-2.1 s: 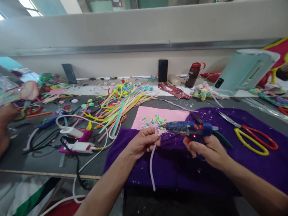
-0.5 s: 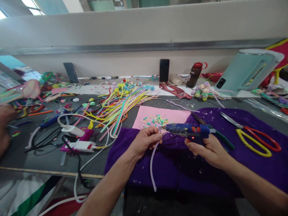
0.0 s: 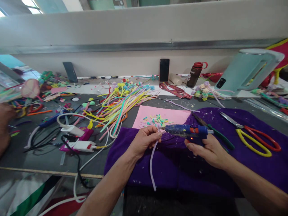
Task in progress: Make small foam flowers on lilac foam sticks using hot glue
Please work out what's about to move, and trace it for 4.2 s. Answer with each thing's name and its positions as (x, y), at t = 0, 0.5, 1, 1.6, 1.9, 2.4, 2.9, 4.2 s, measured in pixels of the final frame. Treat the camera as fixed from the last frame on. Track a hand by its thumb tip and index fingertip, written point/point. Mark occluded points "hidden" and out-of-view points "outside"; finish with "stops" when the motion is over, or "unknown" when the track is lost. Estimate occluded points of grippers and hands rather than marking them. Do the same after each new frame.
lilac foam stick with flower tip: (152, 158) (150, 156) (148, 158) (147, 159) (146, 161) (145, 165) stops
blue hot glue gun: (189, 131) (189, 131) (182, 124) (172, 125) stops
small lilac foam petal: hidden hidden hidden (162, 137) (165, 134) (170, 133) (170, 135) (169, 135)
left hand: (163, 133)/(159, 138) (161, 130)/(156, 135) (159, 133)/(156, 138) (163, 136)/(159, 141) (163, 137)/(162, 143) (166, 142)/(168, 147) stops
right hand: (189, 145)/(188, 147) (190, 144)/(189, 147) (183, 131)/(185, 121) (168, 139)/(163, 137) (171, 133)/(169, 134) (172, 132)/(172, 132) (173, 134)/(172, 135) (173, 134)/(170, 134)

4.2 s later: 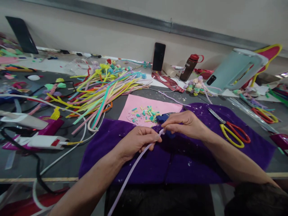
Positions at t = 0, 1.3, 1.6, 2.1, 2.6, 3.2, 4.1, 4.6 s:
lilac foam stick with flower tip: (133, 168) (138, 167) (138, 166) (138, 166) (139, 165) (145, 155) (142, 152) (129, 145)
small lilac foam petal: (163, 130) (165, 133) (166, 132) (165, 132) (163, 128) (156, 121) hidden hidden
left hand: (160, 137)/(160, 142) (159, 137)/(161, 144) (160, 136)/(161, 144) (160, 136)/(160, 143) (158, 133)/(160, 140) (157, 133)/(155, 137) (150, 125)/(148, 130) (132, 113)/(135, 115)
right hand: (168, 129)/(163, 130) (164, 144)/(158, 136) (165, 142)/(159, 136) (164, 142)/(158, 136) (164, 139)/(157, 126) (165, 128)/(158, 118) (168, 121)/(163, 116) (162, 121)/(157, 121)

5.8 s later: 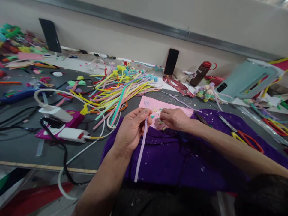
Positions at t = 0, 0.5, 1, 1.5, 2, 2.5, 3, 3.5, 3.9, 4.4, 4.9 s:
lilac foam stick with flower tip: (143, 143) (141, 141) (142, 141) (143, 140) (135, 138) (136, 136) (135, 137) (143, 143) (149, 146) (156, 150) (153, 152)
small lilac foam petal: hidden hidden hidden hidden hidden hidden hidden (163, 109) (171, 114) (169, 117) hidden
left hand: (149, 111)/(151, 114) (147, 110)/(148, 112) (149, 111)/(150, 113) (149, 111)/(150, 113) (141, 107)/(141, 109) (142, 108)/(144, 110) (140, 108)/(142, 109) (154, 113)/(155, 115) (162, 118)/(162, 121) (166, 120)/(165, 127) (166, 121)/(162, 129)
right hand: (163, 120)/(162, 120) (158, 134)/(154, 128) (158, 160)/(149, 150) (159, 135)/(155, 135) (154, 127)/(151, 127) (153, 109)/(150, 108) (150, 108)/(148, 108) (166, 114)/(161, 109) (173, 116)/(173, 117) (171, 119)/(170, 118) (177, 116)/(174, 115)

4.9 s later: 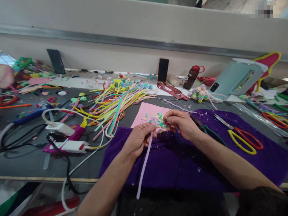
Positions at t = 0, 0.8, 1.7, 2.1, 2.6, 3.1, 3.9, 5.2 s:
lilac foam stick with flower tip: (147, 156) (152, 157) (153, 159) (154, 158) (153, 158) (151, 159) (152, 156) (153, 154)
blue hot glue gun: (177, 134) hidden hidden hidden (175, 128) (185, 117) (195, 119) (186, 120)
left hand: (157, 126)/(155, 133) (162, 129)/(158, 135) (164, 133)/(160, 137) (165, 132)/(160, 137) (164, 130)/(162, 140) (164, 131)/(162, 140) (162, 133)/(161, 137) (160, 126)/(158, 133)
right hand: (166, 120)/(165, 120) (163, 129)/(163, 131) (167, 131)/(166, 134) (167, 130)/(166, 134) (177, 127)/(182, 133) (188, 126)/(191, 130) (193, 135)/(190, 135) (192, 139)/(187, 132)

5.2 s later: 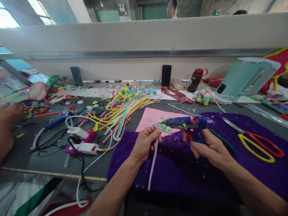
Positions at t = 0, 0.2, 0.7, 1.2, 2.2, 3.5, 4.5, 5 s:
blue hot glue gun: (188, 124) (188, 124) (187, 125) (186, 127) (186, 127) (177, 122) (174, 119) (174, 121)
left hand: (161, 130)/(159, 137) (161, 131)/(159, 137) (161, 131)/(159, 137) (161, 131)/(158, 136) (162, 132)/(160, 138) (162, 131)/(160, 139) (167, 134)/(163, 142) (169, 137)/(165, 144)
right hand: (192, 142)/(187, 136) (192, 142)/(189, 140) (191, 143)/(191, 144) (191, 146)/(188, 143) (192, 144)/(190, 142) (180, 130)/(179, 118) (177, 126)/(178, 116) (175, 141)/(172, 139)

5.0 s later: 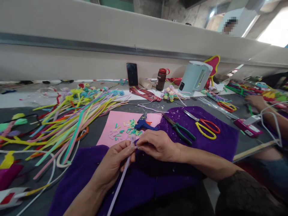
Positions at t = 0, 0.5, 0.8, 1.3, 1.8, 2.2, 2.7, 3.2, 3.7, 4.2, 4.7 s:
lilac foam stick with flower tip: (122, 178) (118, 181) (113, 185) (115, 186) (116, 187) (116, 187) (115, 186) (122, 177) (123, 173) (127, 173) (139, 179)
small lilac foam petal: (136, 146) (142, 143) (146, 141) (147, 149) (146, 150) (146, 151) (145, 145) (142, 140) hidden hidden hidden
left hand: (135, 146)/(132, 155) (138, 149)/(138, 154) (140, 153)/(144, 159) (143, 157)/(146, 163) (144, 158)/(146, 164) (145, 158)/(147, 164) (141, 153)/(145, 159) (140, 149)/(143, 155) (132, 142)/(137, 148) (134, 142)/(141, 146) (137, 146)/(141, 147)
right hand: (141, 150)/(138, 148) (147, 142)/(145, 144) (152, 139)/(150, 142) (151, 148)/(150, 150) (151, 150)/(149, 151) (151, 151)/(149, 152) (152, 137)/(147, 136) (141, 150)/(141, 147) (140, 150)/(138, 148) (135, 158)/(131, 159) (135, 156)/(134, 162)

